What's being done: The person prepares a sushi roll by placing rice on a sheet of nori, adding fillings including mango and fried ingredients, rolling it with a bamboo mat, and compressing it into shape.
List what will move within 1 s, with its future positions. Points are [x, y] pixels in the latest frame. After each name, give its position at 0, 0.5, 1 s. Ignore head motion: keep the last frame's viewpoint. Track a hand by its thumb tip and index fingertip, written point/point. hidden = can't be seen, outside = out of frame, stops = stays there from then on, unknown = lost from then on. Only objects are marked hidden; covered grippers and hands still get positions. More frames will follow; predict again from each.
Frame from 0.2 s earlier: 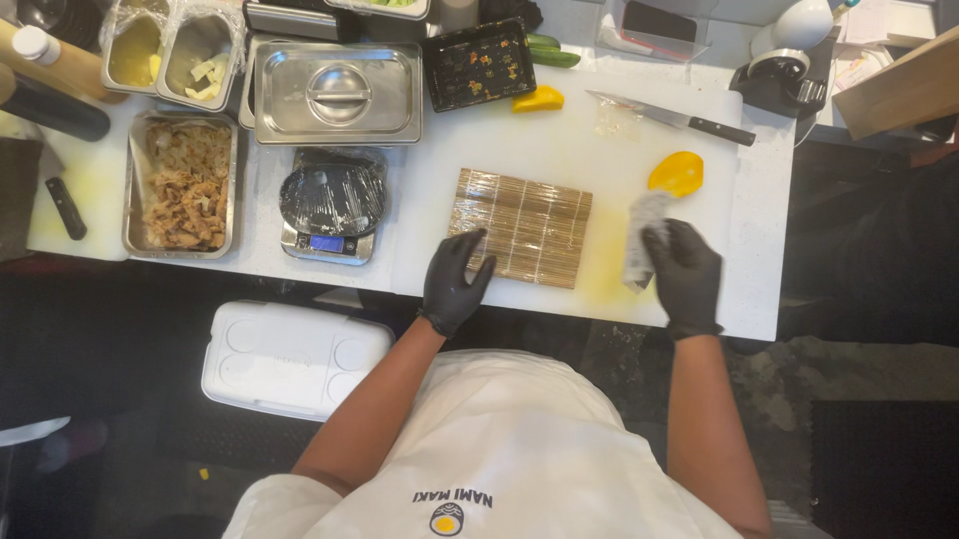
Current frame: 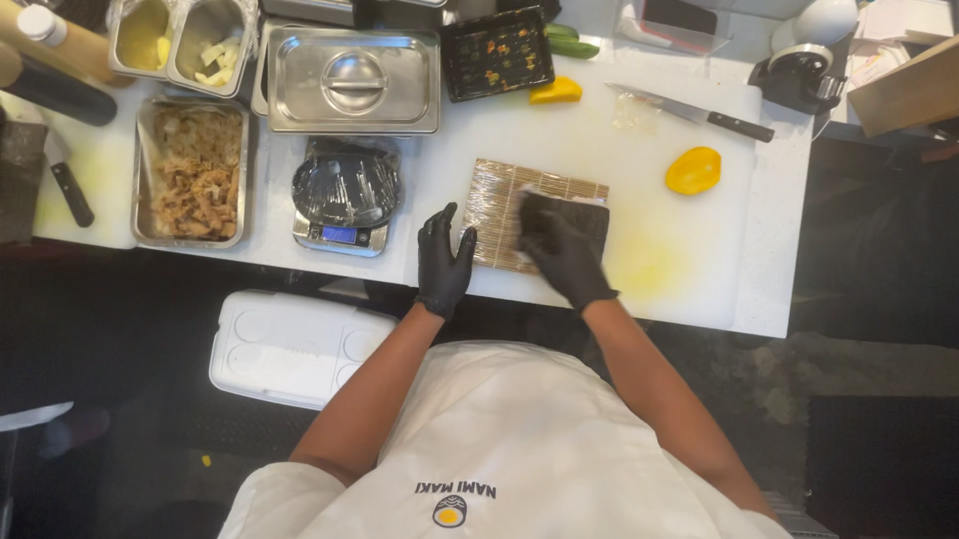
nori sheet with rice: [566, 231] [530, 226] [530, 226]
left hand: [473, 235]/[457, 207] [496, 248]/[454, 210] [444, 257]/[412, 239]
right hand: [524, 241]/[536, 222] [600, 190]/[620, 165] [624, 114]/[627, 113]

